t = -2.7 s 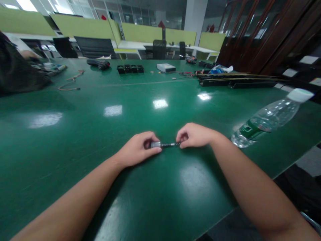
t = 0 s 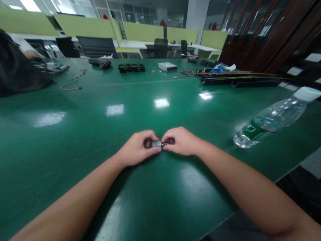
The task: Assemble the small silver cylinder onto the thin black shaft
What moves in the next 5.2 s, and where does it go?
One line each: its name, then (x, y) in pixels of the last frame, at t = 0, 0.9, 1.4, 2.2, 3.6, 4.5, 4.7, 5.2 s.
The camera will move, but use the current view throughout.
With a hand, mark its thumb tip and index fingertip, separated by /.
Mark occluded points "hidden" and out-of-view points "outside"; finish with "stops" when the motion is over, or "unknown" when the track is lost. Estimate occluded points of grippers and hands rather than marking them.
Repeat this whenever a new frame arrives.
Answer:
right hand: (165, 148)/(162, 145) (169, 148)/(167, 145) (180, 146)/(177, 143) (167, 150)/(163, 146) (174, 149)/(171, 146) (177, 149)/(173, 145) (182, 147)/(178, 143) (171, 150)/(168, 145)

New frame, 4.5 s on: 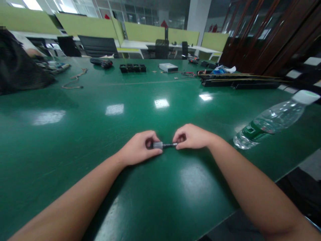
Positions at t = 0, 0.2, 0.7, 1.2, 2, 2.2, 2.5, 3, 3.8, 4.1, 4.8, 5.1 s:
right hand: (178, 149)/(175, 145) (183, 147)/(179, 143) (172, 149)/(169, 145) (167, 149)/(164, 145) (170, 149)/(166, 146) (171, 149)/(166, 146) (172, 149)/(169, 146) (178, 149)/(175, 145) (168, 147)/(166, 145) stops

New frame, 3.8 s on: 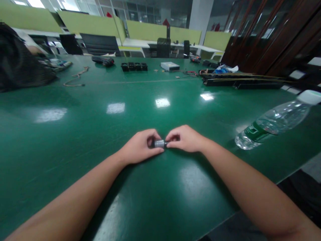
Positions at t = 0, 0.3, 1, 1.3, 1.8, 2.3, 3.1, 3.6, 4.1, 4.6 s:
right hand: (168, 146)/(166, 144) (167, 147)/(166, 144) (170, 147)/(166, 144) (170, 147)/(165, 144) (170, 148)/(166, 145) (169, 148)/(166, 145) (176, 148)/(172, 145) (179, 147)/(176, 144) (179, 145)/(177, 142) (170, 148)/(168, 144)

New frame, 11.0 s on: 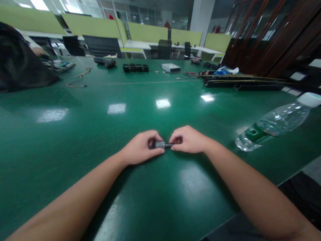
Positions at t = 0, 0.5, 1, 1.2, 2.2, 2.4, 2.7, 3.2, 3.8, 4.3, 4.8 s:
right hand: (173, 148)/(170, 146) (174, 148)/(171, 147) (179, 148)/(175, 146) (183, 146)/(179, 144) (168, 149)/(166, 145) (169, 149)/(166, 145) (169, 149)/(166, 146) (174, 149)/(171, 146) (179, 149)/(176, 146) (184, 149)/(180, 146) (178, 149)/(176, 144)

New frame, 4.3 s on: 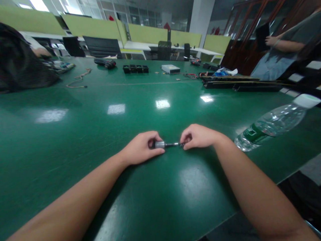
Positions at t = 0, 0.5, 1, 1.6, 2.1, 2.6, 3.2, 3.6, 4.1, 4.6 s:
right hand: (185, 149)/(181, 146) (179, 149)/(176, 144) (169, 148)/(167, 145) (171, 149)/(168, 146) (173, 148)/(170, 146) (178, 149)/(174, 146) (183, 148)/(179, 145) (167, 148)/(165, 145) (170, 149)/(165, 146) (169, 149)/(166, 147)

